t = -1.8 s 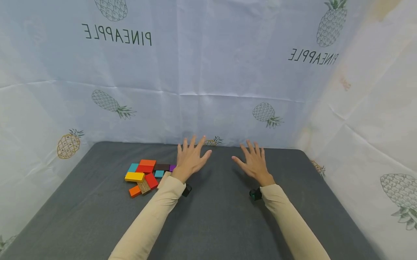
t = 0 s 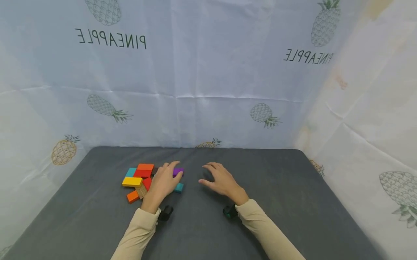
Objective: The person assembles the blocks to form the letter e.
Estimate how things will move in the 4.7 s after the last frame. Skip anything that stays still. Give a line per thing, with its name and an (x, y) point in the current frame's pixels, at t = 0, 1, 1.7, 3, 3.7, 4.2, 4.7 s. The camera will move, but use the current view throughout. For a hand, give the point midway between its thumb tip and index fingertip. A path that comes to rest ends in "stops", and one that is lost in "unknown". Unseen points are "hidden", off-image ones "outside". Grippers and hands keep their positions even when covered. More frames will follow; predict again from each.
teal rectangular block: (179, 187) (174, 186) (184, 188) (207, 186) (221, 184) (228, 182) (229, 182)
long light wooden block: hidden hidden (173, 185) (193, 187) (208, 186) (215, 184) (216, 184)
left hand: (179, 168) (168, 184) (174, 185) (192, 190) (208, 189) (214, 187) (214, 186)
right hand: (200, 175) (177, 193) (185, 192) (209, 190) (223, 188) (230, 186) (231, 186)

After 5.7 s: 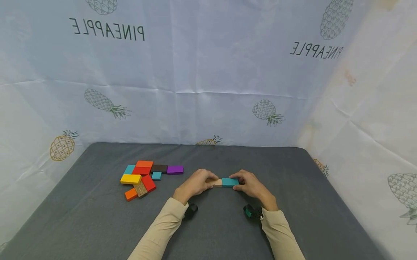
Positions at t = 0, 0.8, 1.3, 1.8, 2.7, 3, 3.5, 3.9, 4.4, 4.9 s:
purple block: (175, 170) (175, 170) (175, 170) (177, 170) (180, 170) (185, 169) (194, 170) (201, 170) (202, 170) (208, 169)
left hand: (215, 185) (215, 184) (205, 180) (188, 174) (179, 172) (185, 171) (194, 171) (201, 171) (199, 170) (206, 170)
right hand: (232, 185) (232, 184) (222, 186) (219, 189) stops

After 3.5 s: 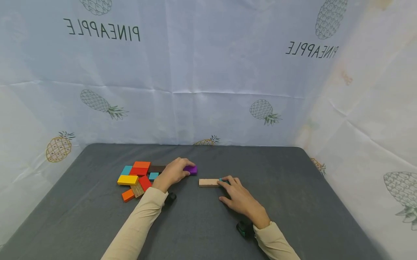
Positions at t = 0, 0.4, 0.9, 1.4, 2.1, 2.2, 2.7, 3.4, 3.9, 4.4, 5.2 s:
purple block: (191, 170) (198, 170) (199, 170) (205, 169) (214, 169) (215, 169) (219, 170) (227, 171) (229, 171) stops
left hand: (191, 171) (198, 171) (197, 171) (203, 170) (213, 170) (215, 170) (219, 171) (227, 171) stops

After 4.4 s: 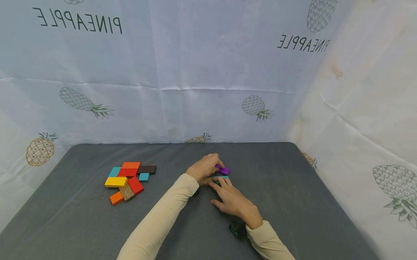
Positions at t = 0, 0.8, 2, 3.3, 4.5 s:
left hand: (221, 170) (222, 171) (225, 171) (197, 166) (162, 169)

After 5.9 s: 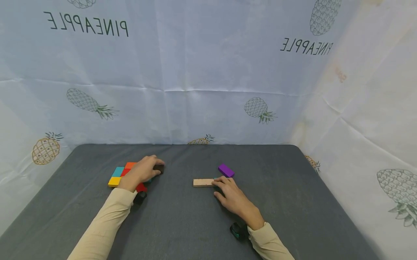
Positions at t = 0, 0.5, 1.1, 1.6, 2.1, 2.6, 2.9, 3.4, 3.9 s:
dark brown block: (158, 168) (170, 169) (175, 169) (181, 168) (184, 167) (191, 166) (195, 166) (199, 165) (204, 164)
left hand: (160, 171) (172, 171) (176, 171) (182, 170) (184, 169) (190, 168) (193, 168) (198, 166) (202, 165)

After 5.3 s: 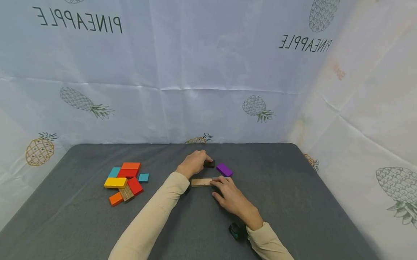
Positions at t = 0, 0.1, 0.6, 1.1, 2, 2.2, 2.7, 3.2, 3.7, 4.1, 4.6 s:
left hand: (207, 164) (207, 164) (208, 164) (209, 163) (209, 163) (207, 162) (201, 162) (193, 165) (185, 171) (179, 172) (168, 174)

